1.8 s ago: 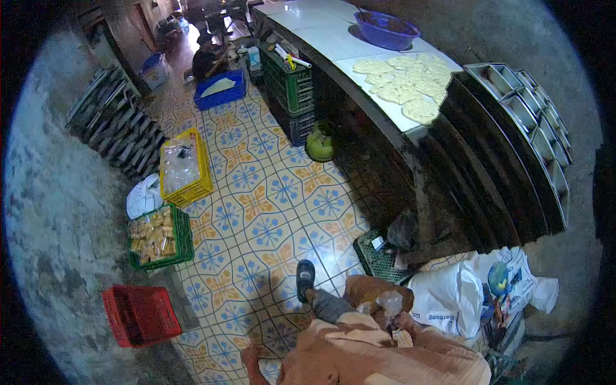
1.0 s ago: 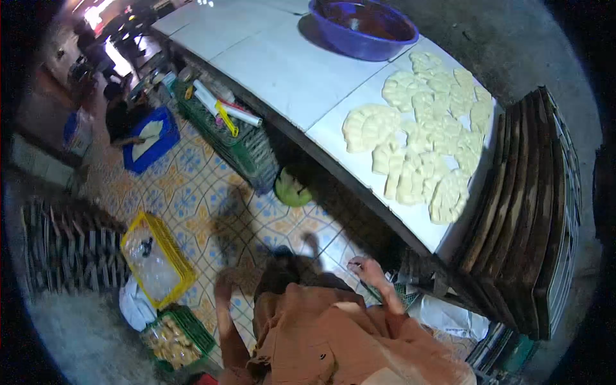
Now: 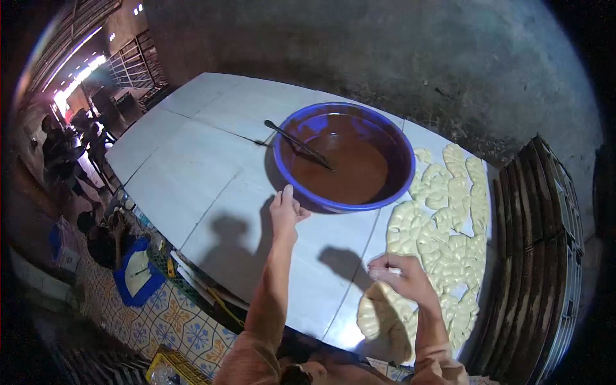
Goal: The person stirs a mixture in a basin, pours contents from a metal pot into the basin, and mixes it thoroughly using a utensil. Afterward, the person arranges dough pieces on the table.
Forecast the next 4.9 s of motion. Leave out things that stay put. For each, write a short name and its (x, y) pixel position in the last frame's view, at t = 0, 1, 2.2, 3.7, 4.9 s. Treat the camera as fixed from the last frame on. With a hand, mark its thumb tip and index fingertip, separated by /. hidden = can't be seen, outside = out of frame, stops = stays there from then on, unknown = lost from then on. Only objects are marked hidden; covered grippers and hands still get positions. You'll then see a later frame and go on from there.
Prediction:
purple plastic basin: (345, 157) (333, 188) (325, 190) (333, 193) (335, 192)
black-handled ladle: (298, 144) (265, 171) (376, 155) (300, 140) (383, 187)
left hand: (292, 186)/(297, 195) (284, 226)/(290, 229) (264, 193)/(258, 182) (261, 195)/(256, 184) (263, 199)/(253, 189)
right hand: (374, 272)/(374, 268) (257, 169)/(272, 170) (391, 99)/(383, 117) (281, 127)/(288, 138) (408, 139)/(398, 155)

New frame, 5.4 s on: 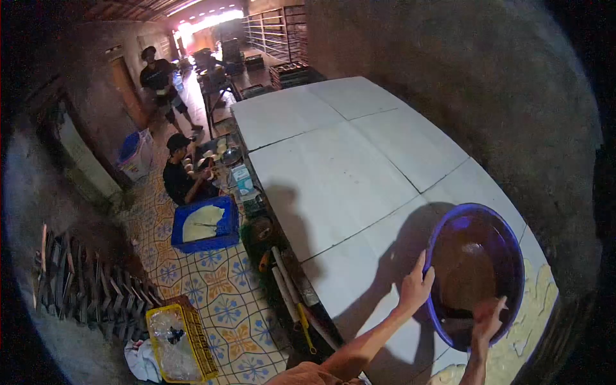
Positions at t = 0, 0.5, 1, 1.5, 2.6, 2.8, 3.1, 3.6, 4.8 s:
black-handled ladle: (467, 314) (498, 257) (490, 318) (496, 236) (466, 314) (499, 310) (490, 248) (508, 316) (497, 257)
right hand: (486, 300)/(490, 298) (531, 232)/(535, 231) (524, 298)/(509, 304) (509, 208)/(512, 201) (486, 301)/(486, 296) (536, 285)/(525, 289) (517, 218)/(519, 215) (535, 297)/(531, 294) (527, 229)/(523, 233)

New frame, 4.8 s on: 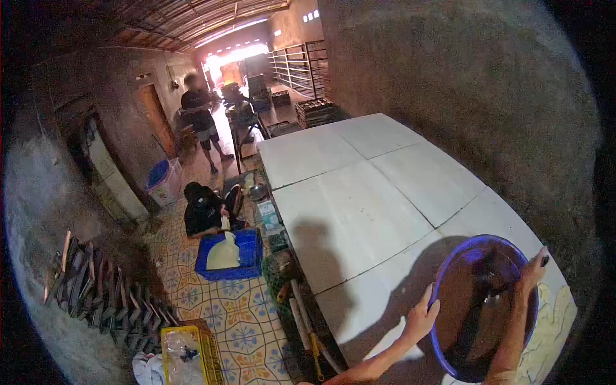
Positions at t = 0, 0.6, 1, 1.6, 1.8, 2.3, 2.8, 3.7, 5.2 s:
purple plastic basin: (484, 308) (484, 308) (483, 308) (485, 309) (486, 308) (486, 308) (484, 308) (472, 312) (476, 303)
black-handled ladle: (510, 285) (521, 314) (469, 338) (492, 261) (485, 343) (481, 326) (482, 338) hidden (506, 292)
right hand: (540, 253)/(537, 257) (548, 293)/(554, 288) (478, 333)/(478, 332) (488, 249)/(483, 261) (479, 332)/(473, 336) (474, 313)/(471, 321) (496, 323)/(497, 320) (500, 289)/(497, 294) (541, 264)/(532, 276)

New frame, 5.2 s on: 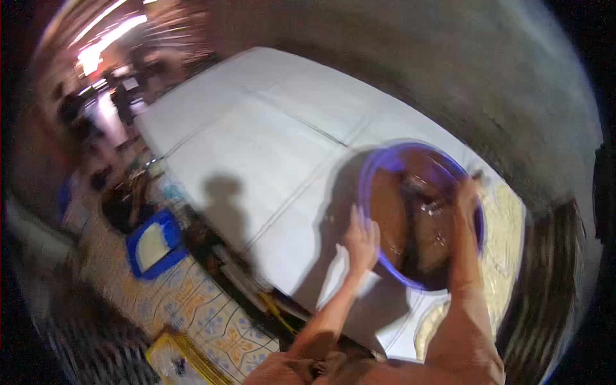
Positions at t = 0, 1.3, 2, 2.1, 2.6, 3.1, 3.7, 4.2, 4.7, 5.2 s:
black-handled ladle: (448, 197) (462, 212) (450, 223) (446, 235) (440, 241) (422, 246) (413, 247) (439, 234) (417, 244) (427, 256)
right hand: (479, 166)/(472, 179) (492, 189)/(482, 206) (479, 211)/(469, 225) (472, 226)/(460, 242) (476, 238)/(461, 245) (449, 219)/(442, 228) (427, 232)/(425, 243) (478, 215)/(459, 226) (446, 224)/(435, 227) (482, 227)/(464, 237)

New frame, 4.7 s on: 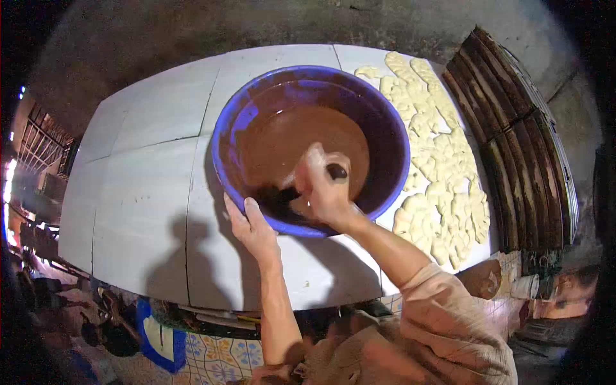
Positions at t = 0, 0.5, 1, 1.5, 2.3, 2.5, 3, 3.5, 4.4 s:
purple plastic basin: (310, 151) (308, 150) (310, 151) (308, 150) (304, 134) (304, 134) (304, 134) (304, 134) hidden
black-handled ladle: (306, 187) (330, 189) (334, 165) (385, 180) (431, 212) (431, 212) (431, 212) hidden hidden
left hand: (248, 203)/(232, 192) (246, 200)/(228, 188) (247, 199)/(228, 188) (244, 196)/(238, 189) (366, 311)/(356, 303) (426, 339)/(419, 341) (395, 350)/(392, 350) (441, 283)/(436, 284) (450, 245)/(450, 241)
right hand: (313, 146)/(308, 156) (370, 114)/(357, 139) (377, 124)/(364, 149) (407, 157)/(405, 153) (430, 348)/(428, 349) (428, 371)/(424, 372) (423, 360)/(421, 361) (464, 265)/(465, 263) (454, 236)/(456, 228)

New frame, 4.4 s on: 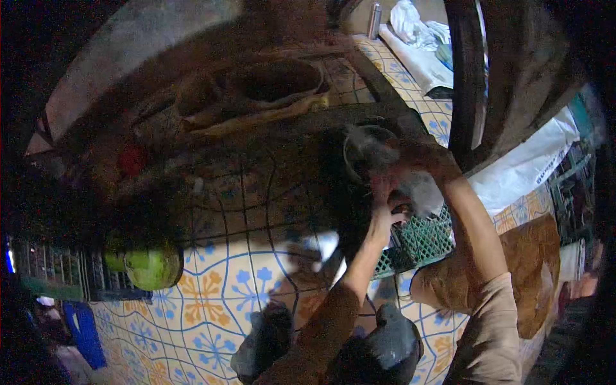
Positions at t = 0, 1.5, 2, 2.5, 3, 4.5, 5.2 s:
clear printed plastic bag: (402, 178) (419, 207) (399, 228) (312, 247) (306, 231) hidden hidden
left hand: (388, 187)/(391, 177) (416, 214)/(406, 196) (383, 239)/(390, 212) (294, 246)/(293, 235) (286, 221)/(283, 213) unknown
right hand: (385, 151)/(392, 130) (432, 216)/(431, 210) (416, 233)/(411, 230) (328, 259)/(325, 259) (389, 203)/(394, 197) unknown

